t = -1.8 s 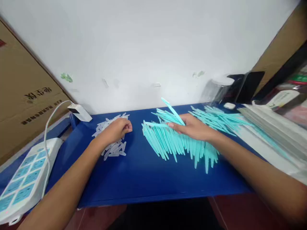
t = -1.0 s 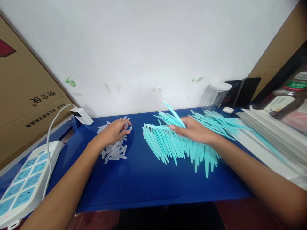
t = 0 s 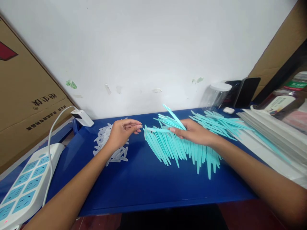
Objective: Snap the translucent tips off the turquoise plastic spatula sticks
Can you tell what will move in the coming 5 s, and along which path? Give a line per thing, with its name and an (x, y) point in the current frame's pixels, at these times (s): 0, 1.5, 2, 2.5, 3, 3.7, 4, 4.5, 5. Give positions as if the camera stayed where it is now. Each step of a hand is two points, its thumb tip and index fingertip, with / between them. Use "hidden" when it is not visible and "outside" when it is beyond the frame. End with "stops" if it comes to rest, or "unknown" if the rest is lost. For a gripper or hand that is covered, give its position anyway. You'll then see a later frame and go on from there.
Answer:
bunch of turquoise plastic sticks: (173, 123) (171, 130) (169, 133) (172, 125) (173, 124) (175, 124) (175, 124) (170, 131) (168, 132)
translucent plastic tip: hidden (148, 128) (153, 135) (149, 129) (146, 130) hidden hidden hidden hidden
left hand: (142, 125)/(142, 124) (147, 129)/(147, 126) (153, 136)/(151, 134) (148, 130)/(146, 129) (142, 131)/(142, 130) (130, 134)/(128, 134) (137, 131)/(136, 131) (146, 127)/(146, 126) (149, 130)/(148, 128)
right hand: (171, 130)/(180, 137) (169, 138)/(181, 144) (168, 144)/(180, 147) (170, 132)/(176, 139) (171, 132)/(181, 139) (172, 131)/(182, 139) (172, 131)/(182, 139) (169, 139)/(177, 146) (167, 141)/(178, 146)

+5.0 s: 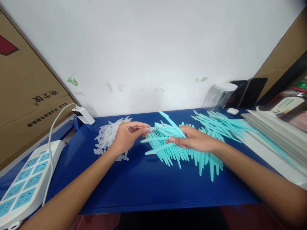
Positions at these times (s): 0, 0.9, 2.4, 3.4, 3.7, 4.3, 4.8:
bunch of turquoise plastic sticks: (171, 132) (166, 136) (176, 122) (168, 131) stops
translucent plastic tip: hidden hidden (133, 137) (149, 124) (150, 123) (151, 128) (151, 127)
left hand: (151, 129)/(150, 128) (159, 137)/(155, 141) (135, 138)/(130, 138) (147, 126)/(147, 123) (147, 126)/(146, 123) (148, 129)/(149, 127) (147, 129)/(150, 127)
right hand: (170, 141)/(180, 147) (166, 148)/(180, 153) (174, 125)/(173, 132) (168, 137)/(172, 143) (168, 137)/(173, 143) (169, 138)/(175, 144) (170, 137)/(176, 143)

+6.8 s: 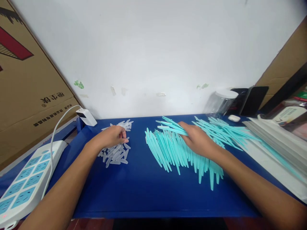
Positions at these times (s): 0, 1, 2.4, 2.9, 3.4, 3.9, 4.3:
bunch of turquoise plastic sticks: (174, 128) (169, 135) (170, 134) (173, 129) (168, 138) (166, 140) (166, 140)
translucent plastic tip: (127, 139) (153, 130) hidden hidden hidden hidden hidden
translucent plastic tip: hidden hidden hidden (130, 147) (154, 130) stops
left hand: (129, 142)/(124, 141) (152, 132)/(152, 129) (139, 126)/(139, 127) (129, 149)/(127, 147) (147, 132)/(153, 129) (148, 134)/(153, 133) (147, 132)/(153, 132)
right hand: (182, 135)/(181, 134) (178, 141)/(174, 140) (184, 141)/(175, 134) (184, 135)/(179, 132) (177, 144)/(171, 143) (176, 146)/(171, 145) (178, 146)/(170, 145)

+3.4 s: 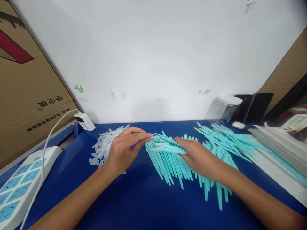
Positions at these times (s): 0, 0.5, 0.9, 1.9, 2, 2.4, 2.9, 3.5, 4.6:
bunch of turquoise plastic sticks: (170, 145) (168, 147) (168, 147) (163, 159) (163, 157) (165, 156) (165, 166) (171, 141) (177, 131)
left hand: (147, 139)/(154, 136) (148, 142)/(154, 140) (147, 140)/(154, 139) (153, 152)/(163, 157) (152, 151)/(161, 152) (153, 154)/(163, 152) (146, 162)/(160, 160) (137, 134)/(145, 127) (133, 143)/(129, 131)
right hand: (180, 152)/(173, 151) (179, 155)/(173, 154) (180, 155)/(172, 153) (187, 161)/(169, 158) (187, 159)/(169, 155) (186, 159)/(169, 156) (182, 168)/(168, 167) (188, 148)/(174, 141) (187, 138)/(180, 136)

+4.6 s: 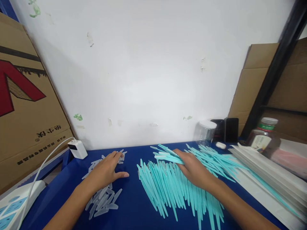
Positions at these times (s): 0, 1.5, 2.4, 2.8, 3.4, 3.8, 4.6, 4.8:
bunch of turquoise plastic sticks: (169, 155) (166, 164) (166, 164) (166, 164) (166, 164) (166, 167) (165, 171) (164, 171)
left hand: (128, 171)/(124, 157) (140, 159)/(138, 160) (136, 155)/(138, 163) (139, 161)/(141, 160) (138, 156)/(137, 166) (140, 158)/(141, 164) (141, 161)/(142, 159) (140, 160)/(142, 159)
right hand: (178, 162)/(171, 160) (176, 170)/(169, 169) (176, 171)/(170, 169) (176, 170)/(170, 169) (176, 171)/(169, 169) (177, 173)/(169, 169) (176, 177)/(166, 170) (177, 177)/(167, 170)

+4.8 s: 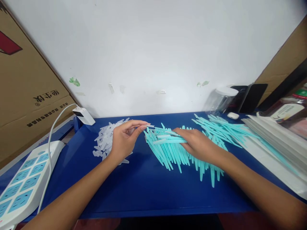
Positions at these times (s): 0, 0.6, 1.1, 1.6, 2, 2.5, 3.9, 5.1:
bunch of turquoise plastic sticks: (170, 136) (167, 141) (172, 131) (172, 130) (172, 131) (171, 135) (167, 142) (187, 113)
translucent plastic tip: (150, 126) hidden hidden (143, 143) (144, 146) (151, 128) (156, 135) hidden
left hand: (146, 125)/(148, 124) (153, 135)/(158, 133) (143, 126)/(146, 119) (142, 134)/(144, 132) (145, 144)/(141, 145) (147, 129)/(149, 128) (154, 137)/(155, 135) (140, 125)/(142, 125)
right hand: (182, 141)/(172, 136) (181, 145)/(170, 141) (183, 136)/(174, 132) (182, 136)/(176, 134) (183, 136)/(176, 134) (181, 140)/(173, 137) (181, 147)/(169, 142) (190, 123)/(182, 119)

